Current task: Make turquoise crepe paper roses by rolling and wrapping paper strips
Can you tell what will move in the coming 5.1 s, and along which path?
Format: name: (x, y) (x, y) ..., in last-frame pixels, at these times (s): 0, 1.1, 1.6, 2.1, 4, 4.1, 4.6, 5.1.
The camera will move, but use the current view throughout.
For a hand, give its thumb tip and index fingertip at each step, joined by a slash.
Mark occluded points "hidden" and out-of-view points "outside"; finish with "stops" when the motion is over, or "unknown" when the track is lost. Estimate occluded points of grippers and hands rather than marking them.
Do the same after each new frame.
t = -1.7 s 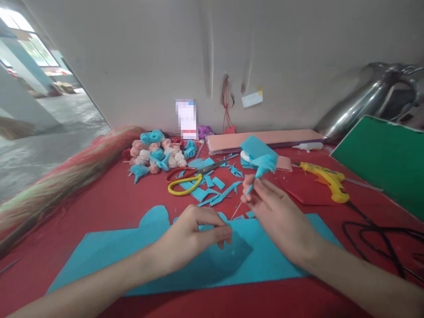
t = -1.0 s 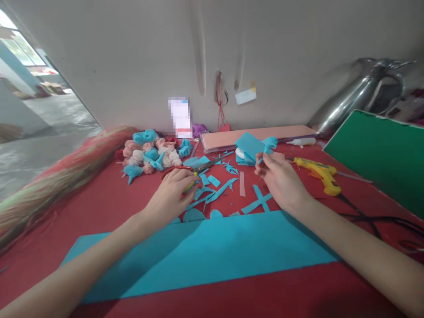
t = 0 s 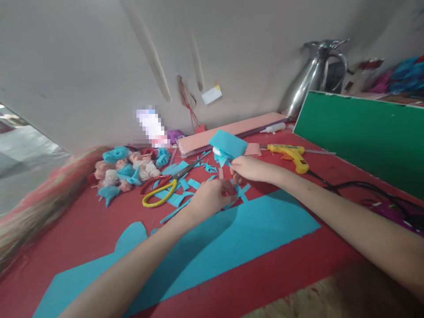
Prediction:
narrow turquoise paper strip: (238, 193) (230, 191) (230, 194) (233, 193) (223, 189) (223, 189) (221, 189) (229, 179)
left hand: (235, 199)/(234, 192) (233, 184)/(232, 181) (231, 184)/(231, 181) (232, 182)/(231, 180) (226, 176)/(226, 174) (225, 176)/(226, 174) (225, 175)/(224, 174) (229, 183)/(229, 177)

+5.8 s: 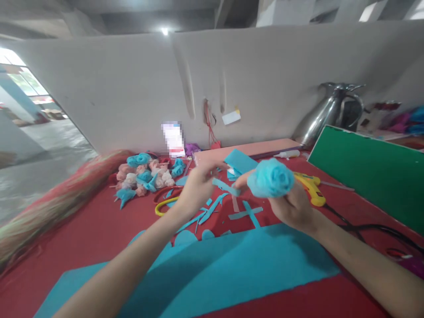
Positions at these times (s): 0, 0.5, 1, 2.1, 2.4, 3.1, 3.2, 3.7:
turquoise crepe paper rose: (272, 179) (270, 189) (268, 200) (271, 187) (274, 186) (271, 186) (271, 185) (267, 189)
narrow turquoise paper strip: (226, 187) (248, 214) (248, 216) (253, 213) (256, 213) (260, 212) (259, 210) (255, 210)
left hand: (223, 175)/(230, 172) (248, 177)/(254, 203) (251, 178)/(256, 195) (248, 178)/(267, 182) (264, 193)/(263, 180) (255, 193)/(260, 187) (254, 189)/(263, 186) (248, 180)/(252, 182)

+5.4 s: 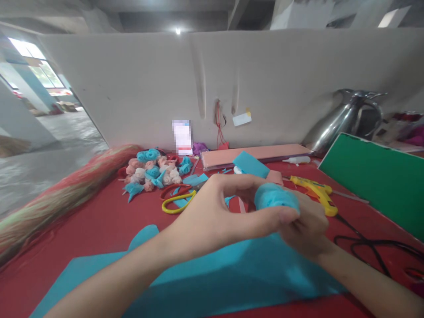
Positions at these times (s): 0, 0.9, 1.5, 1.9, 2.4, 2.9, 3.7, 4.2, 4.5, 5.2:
turquoise crepe paper rose: (277, 201) (284, 165) (305, 146) (271, 163) (264, 171) (304, 145) (301, 148) (286, 162) (269, 174) (274, 171)
narrow turquoise paper strip: hidden (271, 206) (276, 188) (272, 228) (255, 216) (275, 192) (263, 185) (240, 176) (250, 178) (255, 182)
left hand: (294, 211)/(283, 218) (239, 155)/(248, 172) (267, 202)/(265, 179) (260, 177)/(267, 196) (267, 186)/(267, 200) (250, 167)/(261, 198) (251, 175)/(247, 176) (234, 162)/(232, 162) (255, 176)/(252, 179) (263, 177)/(260, 182)

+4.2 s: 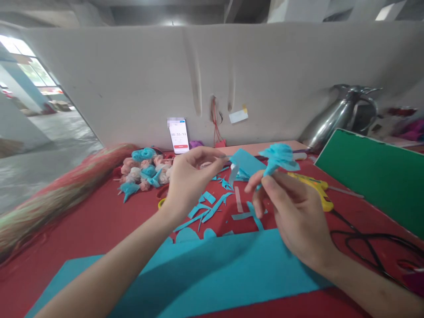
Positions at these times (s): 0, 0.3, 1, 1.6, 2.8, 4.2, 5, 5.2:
turquoise crepe paper rose: (280, 159) (262, 171) (267, 168) (264, 168) (254, 170) (248, 167) (254, 168) (254, 169)
narrow turquoise paper strip: (234, 174) (244, 176) (249, 179) (256, 182) (256, 188) (256, 187) (294, 177) (294, 178)
left hand: (228, 160)/(226, 160) (249, 174)/(246, 177) (257, 175)/(254, 180) (256, 176)/(251, 176) (255, 181)/(249, 202) (251, 182)/(249, 198) (260, 185)/(262, 189) (260, 184)/(263, 192)
right hand: (261, 175)/(251, 190) (247, 189)/(234, 202) (252, 182)/(240, 197) (253, 186)/(238, 201) (247, 188)/(242, 209) (246, 189)/(241, 201) (261, 181)/(261, 183) (260, 182)/(259, 190)

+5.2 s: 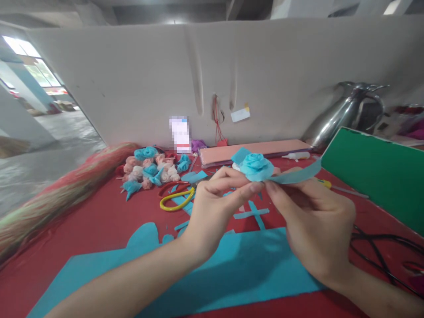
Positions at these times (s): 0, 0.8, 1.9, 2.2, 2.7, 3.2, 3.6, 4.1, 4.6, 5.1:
turquoise crepe paper rose: (256, 167) (255, 170) (249, 165) (246, 166) (250, 168) (250, 163) (253, 162) (256, 165) (254, 163) (251, 166)
narrow turquoise paper strip: (296, 176) (301, 197) (275, 167) (265, 166) (276, 181) (272, 178) (272, 179) (289, 175) (292, 194) (290, 192)
left hand: (262, 183)/(264, 191) (264, 185)/(262, 194) (254, 178)/(263, 172) (254, 181)/(260, 176) (254, 187)/(257, 193) (253, 180)/(249, 197) (260, 182)/(252, 205) (263, 187)/(257, 191) (259, 181)/(257, 184) (262, 183)/(260, 181)
right hand: (262, 180)/(260, 189) (255, 196)/(258, 193) (261, 183)/(260, 180) (254, 180)/(251, 184) (253, 184)/(250, 190) (248, 193)/(244, 203) (250, 191)/(246, 191) (265, 181)/(266, 173) (263, 191)/(266, 192) (258, 196)/(264, 182)

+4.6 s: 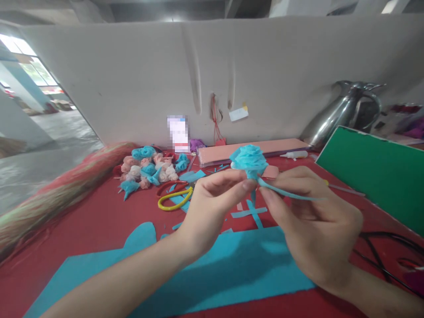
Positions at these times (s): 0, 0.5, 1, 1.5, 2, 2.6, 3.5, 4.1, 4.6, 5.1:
turquoise crepe paper rose: (250, 162) (247, 165) (244, 169) (251, 168) (256, 173) (247, 161) (258, 168) (262, 171) (264, 170) (264, 175)
narrow turquoise paper strip: (287, 193) (285, 190) (290, 184) (282, 175) (290, 188) (278, 179) (297, 187) (298, 197) (301, 192) (289, 201)
left hand: (255, 180)/(253, 183) (258, 181)/(256, 180) (258, 184)/(257, 177) (256, 186)/(256, 183) (252, 195)/(257, 200) (256, 178)/(255, 187) (260, 183)/(265, 191) (261, 190)/(262, 191) (257, 185)/(272, 186) (253, 188)/(272, 191)
right hand: (259, 189)/(262, 190) (254, 194)/(259, 180) (259, 187)/(253, 182) (254, 187)/(248, 185) (251, 194)/(261, 215) (251, 189)/(251, 176) (257, 185)/(253, 184) (263, 190)/(264, 196) (263, 186)/(262, 186) (263, 188)/(259, 192)

